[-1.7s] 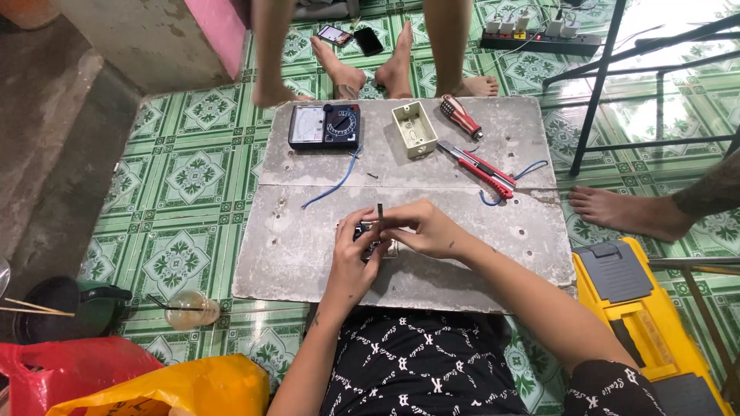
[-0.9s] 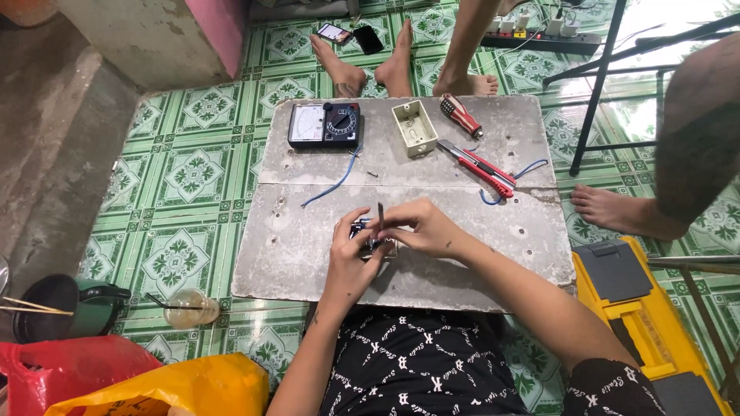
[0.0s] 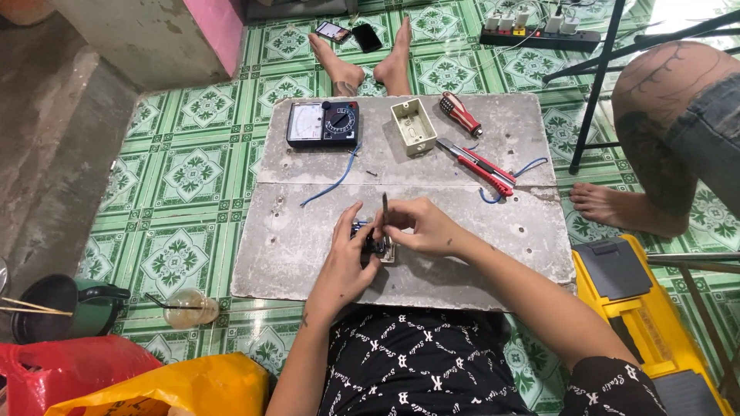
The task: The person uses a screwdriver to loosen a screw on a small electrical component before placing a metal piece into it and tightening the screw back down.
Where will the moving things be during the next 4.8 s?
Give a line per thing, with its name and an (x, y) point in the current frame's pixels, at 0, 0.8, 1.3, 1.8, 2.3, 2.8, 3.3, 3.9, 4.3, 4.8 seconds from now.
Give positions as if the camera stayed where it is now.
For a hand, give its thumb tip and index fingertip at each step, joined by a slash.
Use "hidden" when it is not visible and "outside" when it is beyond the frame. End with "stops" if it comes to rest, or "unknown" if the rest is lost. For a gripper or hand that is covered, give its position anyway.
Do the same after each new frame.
thin metal screwdriver shaft: (385, 214) (395, 212) (388, 226) (413, 207) (402, 204) (399, 213) (403, 214) stops
small black electrical module: (379, 242) (384, 235) (383, 237) (401, 215) (396, 205) (388, 225) stops
cream switch faceplate with blue wiring: (369, 242) (369, 242) (368, 240) (362, 237) (327, 224) (335, 227) stops
left hand: (376, 262)/(378, 227) (383, 250)/(381, 221) (383, 247)/(376, 227) (379, 250)/(366, 213) (383, 230)/(376, 208) (393, 234)/(396, 212) stops
right hand: (379, 229)/(371, 226) (396, 225)/(387, 219) (381, 252)/(376, 231) (397, 230)/(396, 201) (385, 218)/(389, 200) (386, 224)/(402, 216) (399, 221)/(395, 215) stops

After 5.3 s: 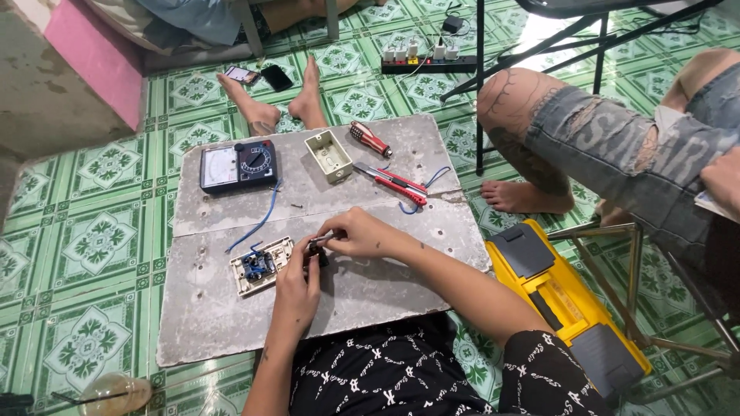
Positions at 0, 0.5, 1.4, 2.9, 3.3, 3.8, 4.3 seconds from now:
thin metal screwdriver shaft: (332, 236) (335, 240) (330, 252) (334, 238) (335, 239) (334, 249) (326, 235)
right hand: (325, 243)/(317, 242) (323, 254)/(317, 246) (328, 259)/(320, 250) (331, 244)/(330, 235) (328, 238)/(325, 233) (319, 252)/(317, 248) (319, 235)/(311, 239)

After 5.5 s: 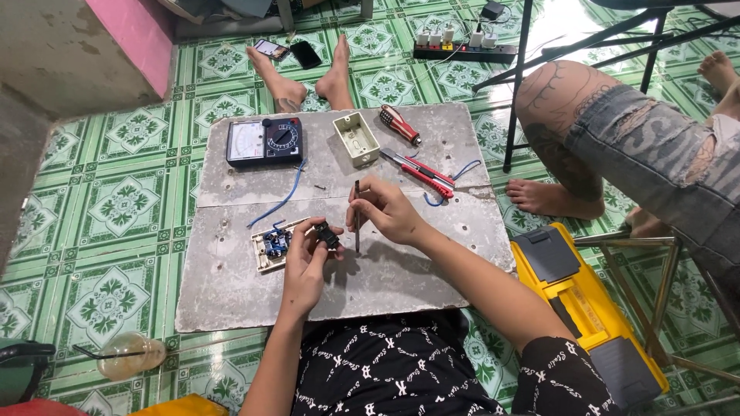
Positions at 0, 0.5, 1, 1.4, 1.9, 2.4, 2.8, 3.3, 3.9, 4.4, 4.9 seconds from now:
left hand: (322, 246)/(324, 220) (334, 248)/(332, 222) (334, 249)/(337, 224) (333, 244)/(331, 223) (308, 241)/(319, 217) (308, 237)/(320, 215) (312, 238)/(320, 223) stops
right hand: (352, 201)/(347, 202) (348, 208)/(344, 210) (344, 220)/(345, 218) (343, 219)/(348, 222) (347, 223)/(347, 221) (347, 227)/(345, 225) (348, 226)/(347, 225) (351, 226)/(348, 225) (348, 227)/(342, 225) stops

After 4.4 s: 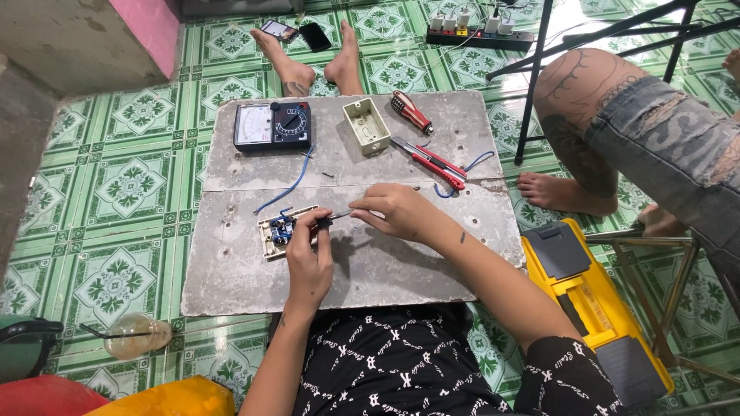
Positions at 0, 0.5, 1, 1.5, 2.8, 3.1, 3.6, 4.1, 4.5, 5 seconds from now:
thin metal screwdriver shaft: (365, 210) (365, 211) (365, 212) (365, 212) (370, 212) (380, 203) (381, 200) (383, 200) stops
small black electrical module: (323, 222) (325, 221) (325, 222) (326, 223) (331, 225) (335, 225) (346, 228) (343, 235) hidden hidden
cream switch faceplate with blue wiring: (289, 232) (289, 232) (289, 232) (289, 232) (289, 232) (289, 232) (289, 232) (290, 235) (274, 238) (275, 237)
left hand: (322, 226)/(325, 215) (323, 227)/(327, 215) (323, 227)/(328, 215) (325, 229)/(329, 215) (330, 231)/(336, 217) (335, 231)/(342, 215) (346, 236)/(354, 220) (358, 237)/(352, 220) (333, 228)/(336, 219) (346, 233)/(344, 220)
right hand: (355, 211)/(351, 209) (355, 215)/(351, 210) (356, 215)/(351, 211) (357, 216)/(352, 212) (358, 218)/(355, 213) (361, 214)/(361, 209) (366, 202)/(364, 199) (367, 203)/(366, 200) (367, 207)/(366, 202) (366, 213)/(367, 207)

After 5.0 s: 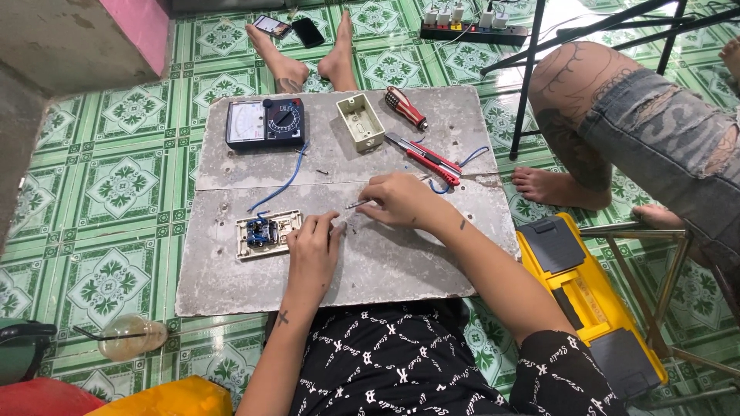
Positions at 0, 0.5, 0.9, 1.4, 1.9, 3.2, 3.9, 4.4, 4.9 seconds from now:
thin metal screwdriver shaft: (377, 201) (373, 218) (380, 195) (388, 205) (376, 200) (388, 185) (385, 194) (381, 200) (380, 206)
small brass terminal piece: hidden hidden hidden hidden hidden (355, 205) (356, 196) (361, 185) (361, 185)
left hand: (341, 229)/(340, 216) (328, 230)/(336, 212) (329, 229)/(337, 211) (329, 230)/(340, 211) (322, 234)/(336, 208) (343, 231)/(338, 222) (333, 228)/(337, 217) (327, 230)/(324, 211) (322, 232)/(320, 228)
right hand: (361, 209)/(362, 202) (363, 233)/(354, 230) (369, 203)/(362, 199) (377, 220)/(371, 215) (363, 210)/(357, 207) (373, 192)/(368, 187) (370, 202)/(362, 194) (358, 213)/(354, 209) (355, 219)/(358, 217)

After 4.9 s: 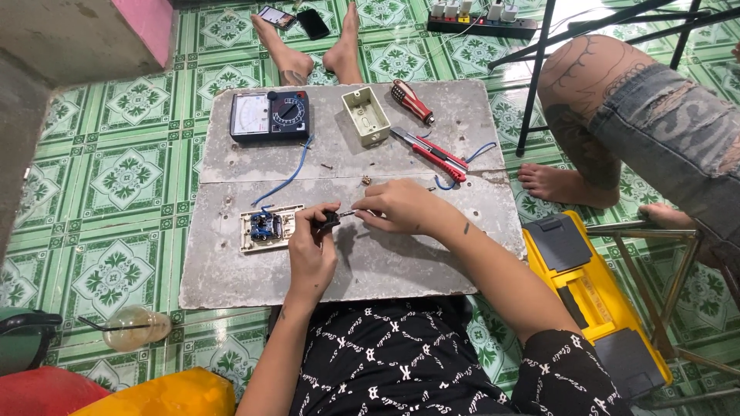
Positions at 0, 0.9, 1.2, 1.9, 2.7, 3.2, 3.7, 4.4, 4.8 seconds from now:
thin metal screwdriver shaft: (384, 202) (384, 204) (386, 201) (384, 201) (384, 199) (385, 198) (385, 201) (392, 190) (392, 190)
small black electrical module: (327, 221) (331, 223) (329, 222) (330, 223) (329, 224) (330, 224) (331, 222) (342, 227) (342, 218)
left hand: (325, 227)/(323, 223) (337, 230)/(327, 222) (335, 229)/(324, 221) (337, 230)/(327, 220) (335, 232)/(328, 219) (337, 231)/(330, 217) (336, 231)/(331, 216) (343, 233)/(347, 211) (348, 227)/(342, 202)
right hand: (359, 214)/(362, 213) (357, 215)/(354, 213) (355, 214)/(352, 210) (356, 215)/(354, 210) (354, 213)/(354, 211) (355, 217)/(352, 209) (357, 215)/(357, 209) (364, 202)/(366, 195) (364, 203)/(365, 196)

